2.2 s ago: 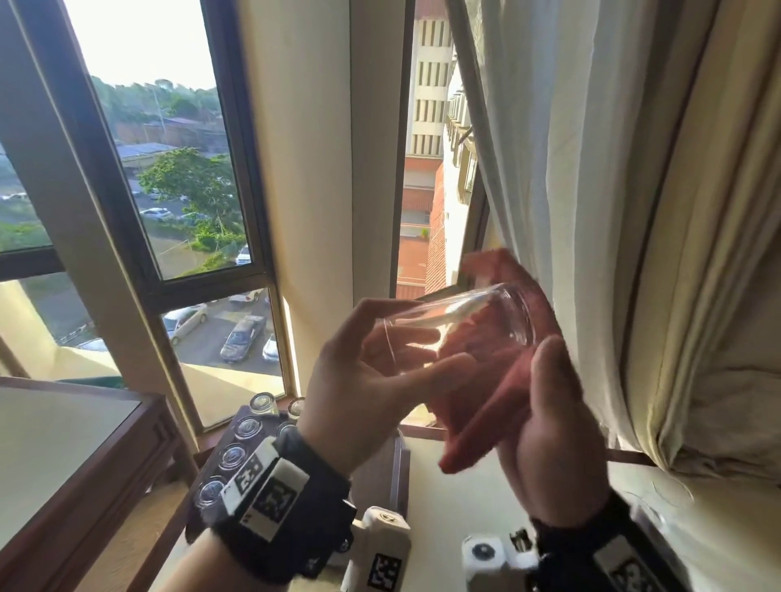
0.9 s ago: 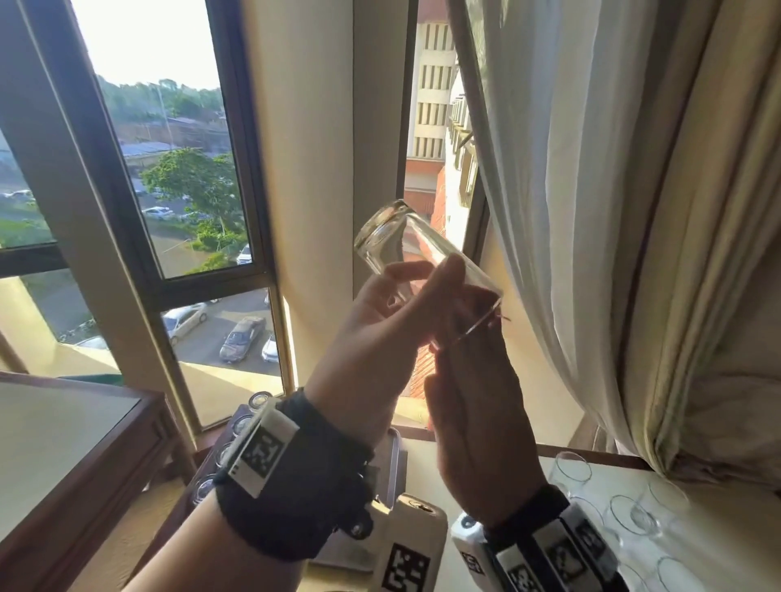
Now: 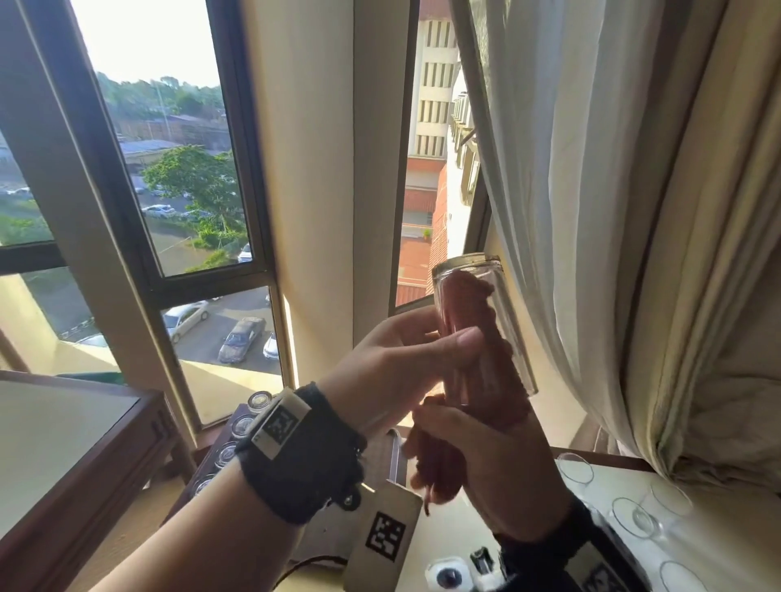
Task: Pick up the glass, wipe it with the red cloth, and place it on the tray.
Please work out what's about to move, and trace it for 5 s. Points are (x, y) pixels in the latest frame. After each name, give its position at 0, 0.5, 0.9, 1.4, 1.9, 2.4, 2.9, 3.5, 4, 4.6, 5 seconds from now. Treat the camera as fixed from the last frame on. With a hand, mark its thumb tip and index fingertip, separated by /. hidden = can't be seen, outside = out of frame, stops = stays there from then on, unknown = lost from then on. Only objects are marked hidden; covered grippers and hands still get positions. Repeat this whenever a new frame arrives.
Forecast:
clear drinking glass: (483, 330) (470, 319) (475, 332) (477, 309) (476, 319) (479, 322) (490, 299) (510, 340) (475, 337) (368, 371) (322, 411)
red cloth: (470, 372) (466, 361) (479, 385) (469, 313) (467, 317) (469, 322) (506, 353) (506, 393) (476, 383) (416, 439) (417, 469)
left hand: (474, 344)/(480, 336) (472, 330)/(467, 332) (475, 343)/(486, 341) (490, 292)/(490, 339) (489, 309)/(478, 327) (490, 316)/(478, 331) (467, 316)/(478, 308) (496, 313)/(508, 325) (464, 316)/(465, 325) (356, 363)/(362, 344) (343, 411)/(316, 388)
right hand: (415, 402)/(414, 410) (411, 404)/(409, 410) (488, 361)/(422, 363) (467, 375)/(464, 333) (443, 397)/(449, 386) (443, 394)/(439, 392) (513, 316)/(489, 352) (443, 421)/(449, 441) (432, 416)/(438, 437) (399, 424)/(380, 427) (416, 485)/(395, 452)

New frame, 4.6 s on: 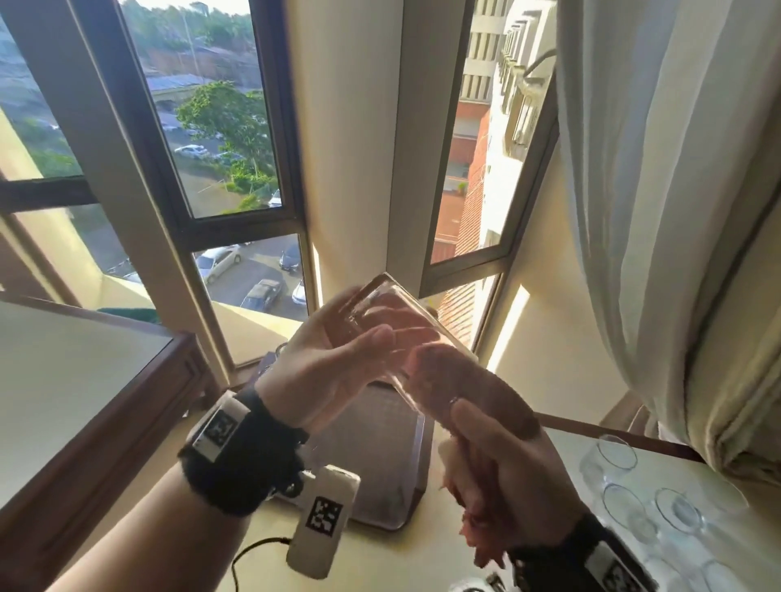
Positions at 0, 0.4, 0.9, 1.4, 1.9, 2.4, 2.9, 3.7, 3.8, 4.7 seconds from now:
clear drinking glass: (412, 344) (353, 375) (376, 382) (374, 380) stops
clear drinking glass: (607, 464) (607, 464) (607, 464) (607, 464) (607, 464) (607, 464) (618, 421) (527, 291) (555, 319) (574, 310)
red cloth: (470, 433) (455, 448) (497, 469) (560, 508) (732, 549) outside (703, 385) (552, 350) (592, 328) (582, 395)
left hand: (402, 337)/(405, 309) (375, 379)/(347, 350) (391, 391)/(366, 370) (385, 387)/(357, 366) (571, 488)/(545, 434) (644, 528)/(612, 479) (648, 369)/(652, 396) (567, 206)/(564, 248) (627, 260)/(595, 273) (628, 255)/(585, 253)
right hand: (452, 416)/(425, 412) (451, 464)/(431, 428) (495, 468)/(482, 442) (555, 498)/(544, 479) (729, 519)/(726, 504) outside (695, 393)/(708, 344) (582, 356)/(535, 297) (636, 323)/(577, 258) (652, 335)/(569, 276)

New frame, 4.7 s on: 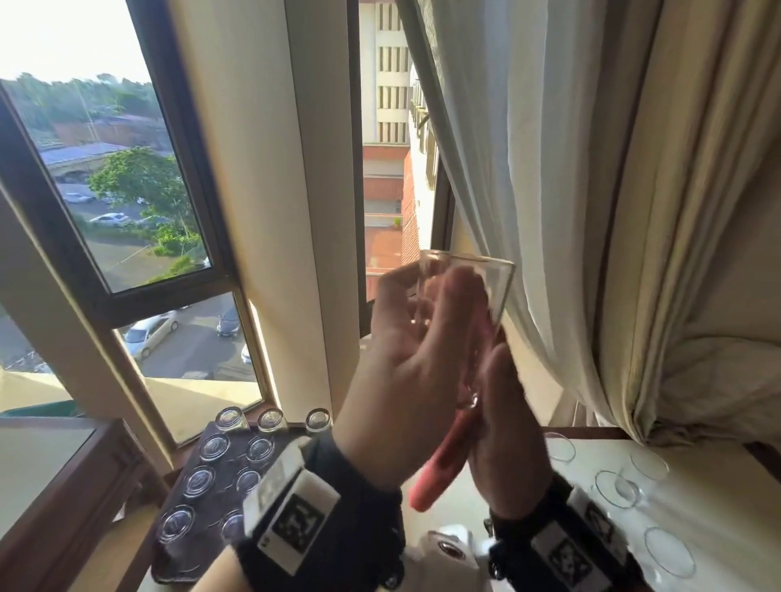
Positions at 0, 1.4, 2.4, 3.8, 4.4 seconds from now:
clear drinking glass: (459, 330) (436, 309) (422, 298) (435, 314) (429, 302)
red cloth: (465, 403) (457, 366) (449, 370) (477, 302) (467, 332)
left hand: (461, 284)/(451, 282) (420, 250)/(435, 273) (444, 236)/(423, 281) (439, 250)/(448, 276) (404, 248)/(443, 270)
right hand: (496, 343)/(445, 303) (471, 369)/(462, 305) (467, 401)/(404, 362) (502, 421)/(441, 383) (491, 352)/(459, 287)

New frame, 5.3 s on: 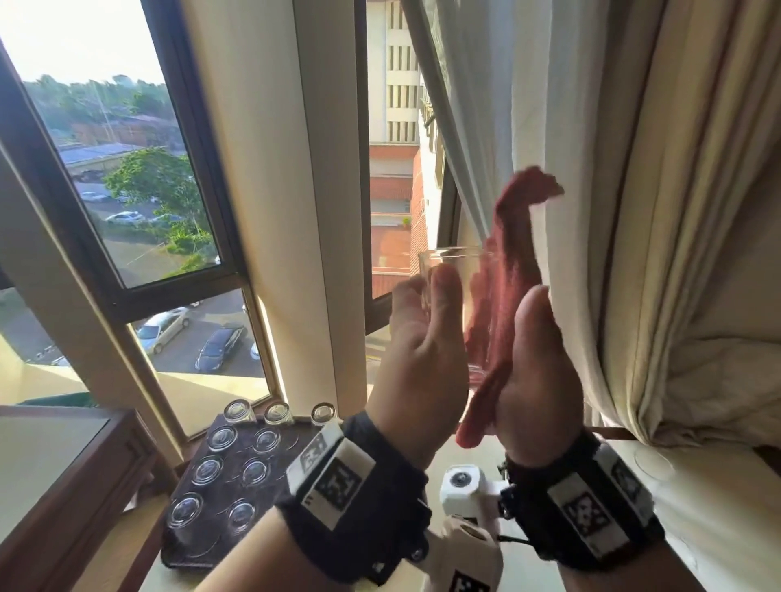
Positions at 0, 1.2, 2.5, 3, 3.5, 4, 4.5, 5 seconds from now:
clear drinking glass: (455, 317) (427, 289) (472, 323) (462, 319) (460, 323) (473, 323) stops
red cloth: (502, 299) (455, 355) hidden (484, 331) (498, 313) (493, 324) (495, 331) (488, 332)
left hand: (448, 274)/(460, 282) (407, 238)/(431, 252) (461, 283)/(460, 291) (445, 275)/(462, 303) (483, 293)/(458, 304) (459, 293)/(468, 297) (459, 294)/(470, 303) (499, 299)/(465, 312)
right hand: (542, 294)/(467, 258) (481, 364)/(447, 301) unknown

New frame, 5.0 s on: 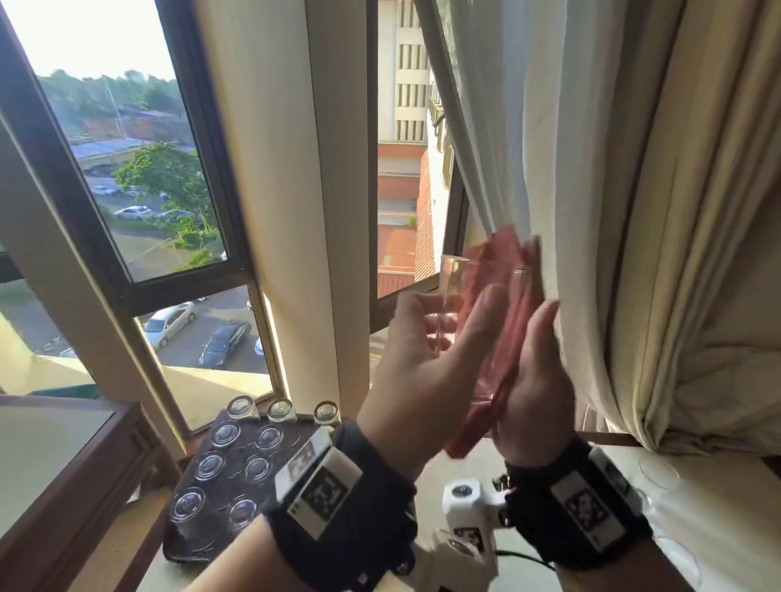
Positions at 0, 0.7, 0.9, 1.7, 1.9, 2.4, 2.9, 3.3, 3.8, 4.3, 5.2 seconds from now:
clear drinking glass: (480, 332) (424, 291) (449, 308) (437, 288) (469, 318) (452, 302) (467, 305) (448, 305) (443, 312) (452, 310) (449, 266)
red cloth: (495, 336) (437, 309) (468, 350) (449, 322) (480, 338) (444, 416) (535, 338) (490, 355) (485, 366) (494, 340) (476, 312)
left hand: (508, 303)/(472, 315) (401, 246)/(436, 265) (425, 262)/(451, 280) (413, 240)/(452, 270) (465, 275)/(471, 294) (494, 288)/(450, 263) (490, 353)/(436, 287) (461, 345)/(418, 285) (454, 349)/(419, 290) (468, 354)/(417, 311) (459, 265)/(468, 290)
right hand: (552, 302)/(483, 256) (458, 359)/(440, 286) (500, 336)/(471, 268) (469, 368)/(452, 290) (507, 316)/(480, 256) (492, 362)/(440, 335) (624, 290)/(532, 252) (561, 291)/(481, 294) (540, 306)/(482, 276) (560, 284)/(478, 281) (438, 375)/(438, 311)

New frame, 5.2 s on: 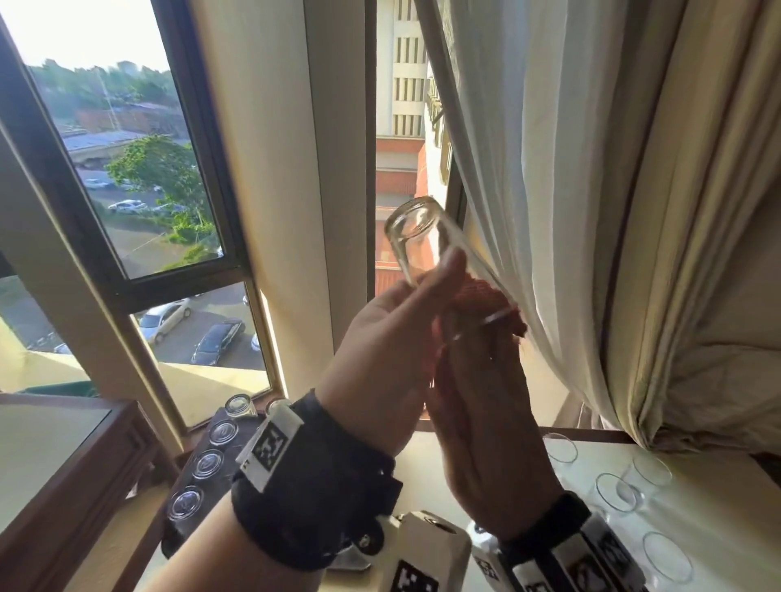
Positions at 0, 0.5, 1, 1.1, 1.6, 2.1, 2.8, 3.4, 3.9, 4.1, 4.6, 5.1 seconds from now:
clear drinking glass: (449, 271) (452, 292) (485, 313) (464, 303) (464, 309) (484, 303) (473, 301) (488, 311) (471, 309) (464, 326) (440, 337) (429, 344)
red cloth: (476, 317) (462, 312) (482, 365) (459, 320) (455, 309) (499, 350) (467, 304) (485, 362) (482, 320) (457, 317) (435, 347) (428, 367)
left hand: (460, 271)/(468, 294) (453, 282)/(465, 304) (476, 314)/(486, 336) (491, 302)/(483, 332) (483, 312)/(479, 337) (474, 312)/(485, 310) (497, 292)/(485, 325) (491, 311)/(490, 332) (460, 325)/(477, 331) (483, 317)/(472, 328) (451, 327)/(439, 343) (441, 338)/(433, 351)
right hand: (438, 380)/(439, 315) (425, 390)/(430, 333) (435, 402)/(432, 404) (445, 392)/(434, 375) (441, 382)/(436, 368) (521, 309)/(482, 328) (450, 379)/(448, 337) (430, 388)/(445, 351) (467, 360)/(465, 330) (434, 391)/(433, 328) (411, 402)/(396, 365) (402, 409)/(398, 365)

